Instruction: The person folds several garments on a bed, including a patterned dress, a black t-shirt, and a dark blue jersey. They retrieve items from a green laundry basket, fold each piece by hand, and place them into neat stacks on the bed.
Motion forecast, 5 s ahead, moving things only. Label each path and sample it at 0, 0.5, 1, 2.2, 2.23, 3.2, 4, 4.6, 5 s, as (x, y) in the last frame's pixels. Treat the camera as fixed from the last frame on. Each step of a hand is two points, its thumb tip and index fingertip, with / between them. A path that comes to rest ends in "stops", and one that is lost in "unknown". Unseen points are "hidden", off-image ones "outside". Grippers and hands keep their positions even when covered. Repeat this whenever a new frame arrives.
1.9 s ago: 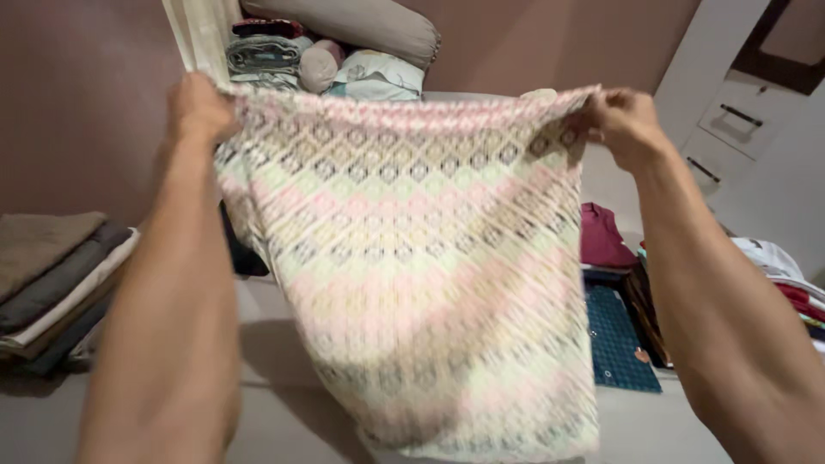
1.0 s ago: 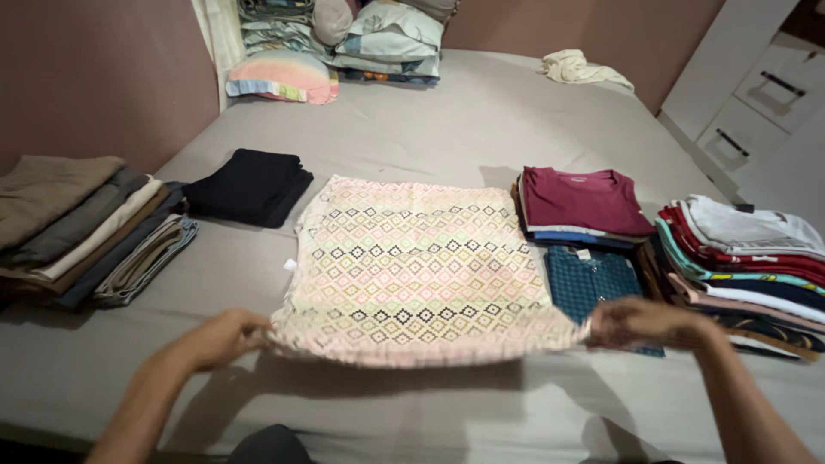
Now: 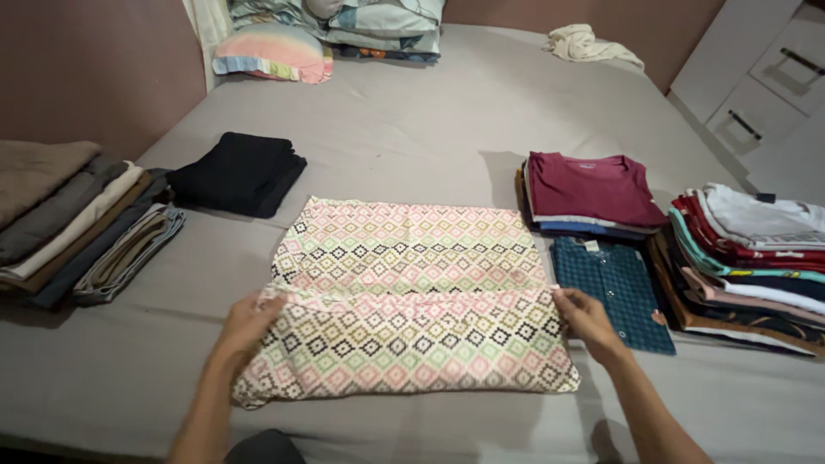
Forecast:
pastel diamond-patterned dress: (412, 299) (414, 302) (403, 330) (408, 278) (410, 277) (409, 275) (398, 270) (402, 274) (403, 276)
left hand: (285, 299)/(284, 297) (275, 362)/(273, 362) (248, 406)/(241, 395) (304, 212)/(303, 213) (306, 212)/(302, 212) (357, 233)/(346, 218) (394, 287)/(382, 259) (373, 283)/(358, 255) (528, 348)/(509, 305)
right hand: (556, 296)/(550, 304) (551, 355)/(557, 376) (558, 399)/(560, 418) (524, 224)/(533, 229) (522, 223)/(531, 228) (475, 237)/(484, 219) (411, 294)/(412, 266) (515, 286)/(543, 268) (511, 255)/(514, 268)

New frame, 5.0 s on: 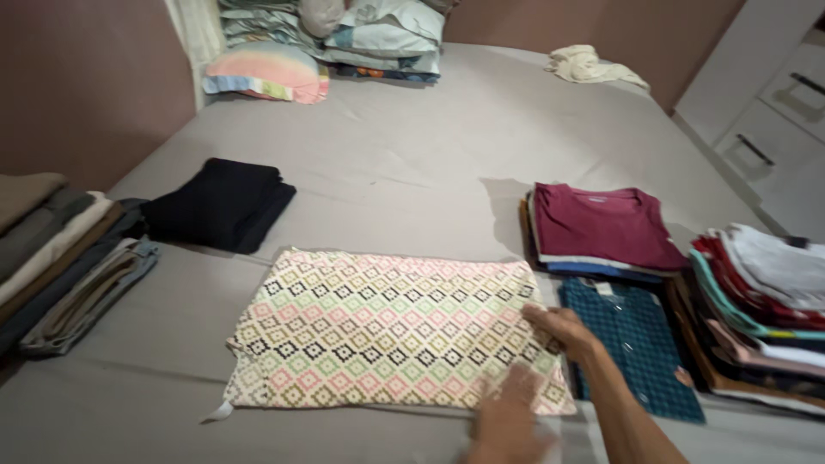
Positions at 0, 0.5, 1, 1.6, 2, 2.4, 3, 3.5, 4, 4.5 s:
pastel diamond-patterned dress: (400, 333) (396, 339) (400, 339) (424, 344) (406, 349) (407, 368) (399, 370) (401, 372) (386, 368) (346, 364)
left hand: (548, 430)/(523, 373) (558, 395)/(547, 373) (481, 357)/(477, 332) (315, 291)/(311, 273) (250, 321)/(268, 301) (241, 373)/(257, 353) (284, 378)/(288, 359) (329, 352)/(309, 319) (434, 358)/(419, 322) (444, 311)/(449, 323)
right hand: (522, 309)/(526, 322) (525, 296)/(527, 301) (522, 288)/(528, 305) (527, 285)/(529, 290) (558, 311)/(552, 302) (559, 368)/(551, 362) (506, 369)/(508, 322) (456, 366)/(471, 332) (524, 371)/(570, 344) (459, 353)/(457, 318)

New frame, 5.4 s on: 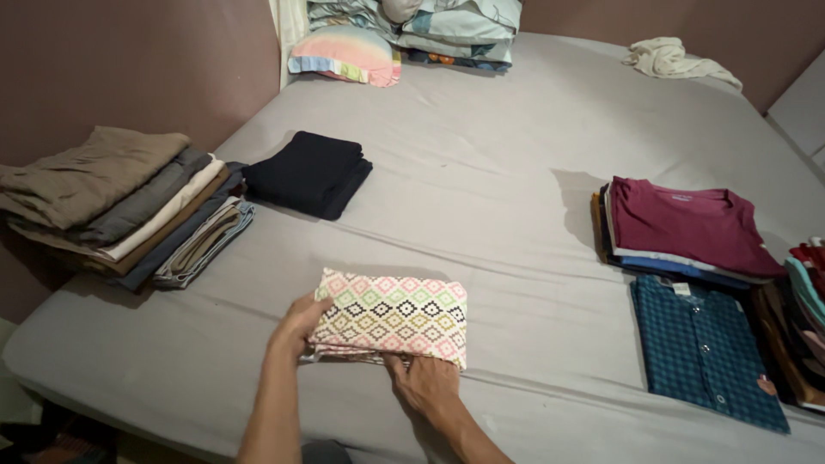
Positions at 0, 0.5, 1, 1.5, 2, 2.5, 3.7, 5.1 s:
pastel diamond-patterned dress: (391, 317) (388, 314) (388, 316) (405, 318) (474, 340) (484, 354) (566, 390) (717, 329)
left hand: (332, 297)/(338, 297) (373, 313)/(373, 281) (373, 307)/(360, 277) (364, 307)/(356, 312) (384, 343)/(405, 330) (459, 353)/(457, 319) (440, 371)/(473, 351) (659, 271)/(664, 250)
right hand: (387, 356)/(402, 341) (382, 316)/(386, 283) (442, 315)/(465, 296) (461, 314)/(461, 313) (546, 353)/(542, 345) (510, 370)/(513, 332) (622, 397)/(607, 373) (787, 378)/(768, 375)

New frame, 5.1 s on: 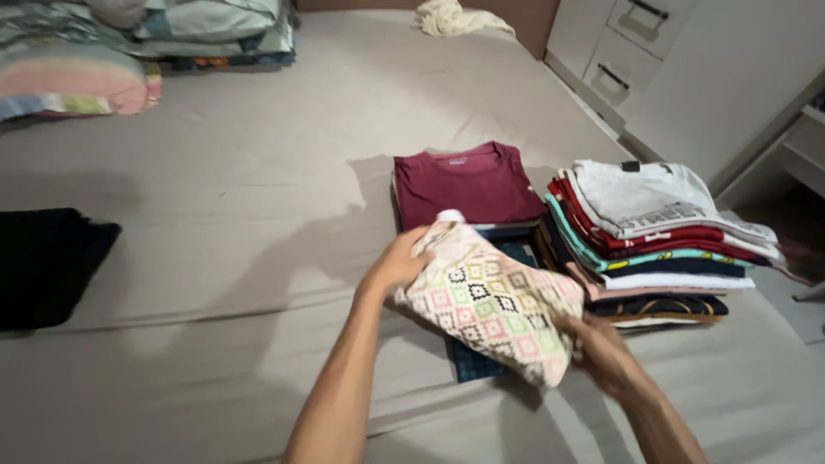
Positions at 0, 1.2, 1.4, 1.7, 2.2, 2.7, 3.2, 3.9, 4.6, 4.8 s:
pastel diamond-patterned dress: (487, 302) (493, 322) (494, 324) (492, 319) (510, 334) (506, 360) stops
left hand: (433, 255)/(435, 230) (488, 282)/(475, 252) (484, 284)/(468, 256) (492, 332)/(483, 295) (400, 377)/(382, 337) outside/(242, 433) outside unknown
right hand: (559, 321)/(551, 319) (495, 282)/(509, 250) (496, 287)/(512, 259) (503, 323)/(516, 288) (462, 355)/(479, 317) (347, 448)/(365, 395) (238, 441)/(260, 376) outside unknown

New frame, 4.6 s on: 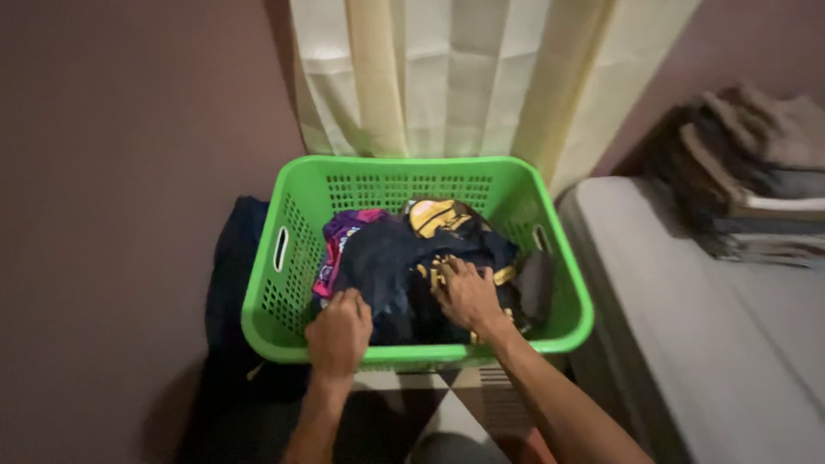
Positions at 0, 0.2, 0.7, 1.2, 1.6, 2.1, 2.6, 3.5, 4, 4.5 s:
black t-shirt with white logo: (380, 277) (374, 282) (379, 258) (498, 249) (674, 237) outside outside outside outside outside
left hand: (358, 301)/(355, 305) (347, 299)/(342, 301) (348, 287)/(339, 282) (452, 278)/(432, 255) (605, 180)/(614, 171) unknown
right hand: (435, 291)/(440, 265) (412, 270)/(418, 253) (435, 226)/(442, 215) (586, 152)/(576, 143) outside outside unknown

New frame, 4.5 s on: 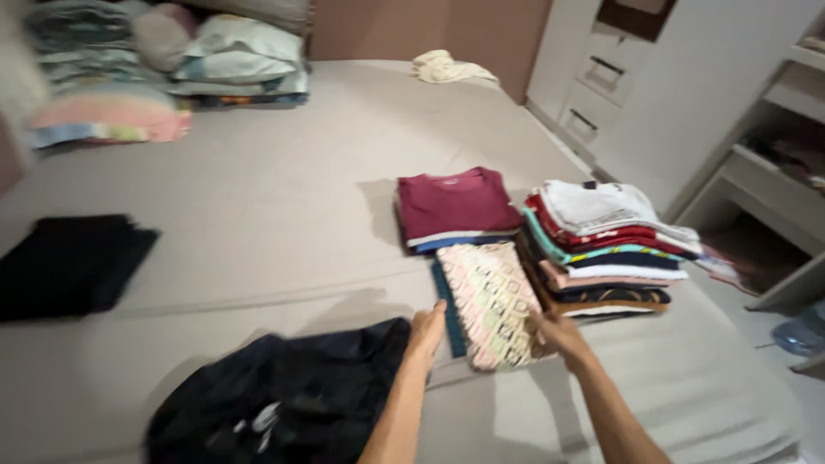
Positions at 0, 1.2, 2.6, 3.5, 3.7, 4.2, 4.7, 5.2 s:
pastel diamond-patterned dress: (496, 304) (482, 200) (456, 180) (447, 199) (447, 199) (447, 199) (447, 199) hidden
teal checked button shirt: (451, 309) (437, 211) (444, 217) (449, 231) (449, 231) (449, 231) (449, 231) hidden
black t-shirt with white logo: (284, 402) (284, 402) (284, 402) (284, 402) (284, 402) (308, 421) (300, 393) (341, 182)
left hand: (443, 302)/(441, 318) (454, 195)/(440, 176) (430, 235)/(430, 232) (306, 389)/(292, 359) (306, 389)/(290, 359) (248, 353)/(248, 335) (354, 349)/(273, 338) (11, 62)/(30, 2)
right hand: (532, 310)/(533, 322) (505, 218)/(521, 209) (464, 221)/(473, 202) (372, 372)/(382, 341) (370, 373)/(377, 344) (351, 377)/(344, 332) (340, 237)/(321, 270) (545, 77)/(542, 99)

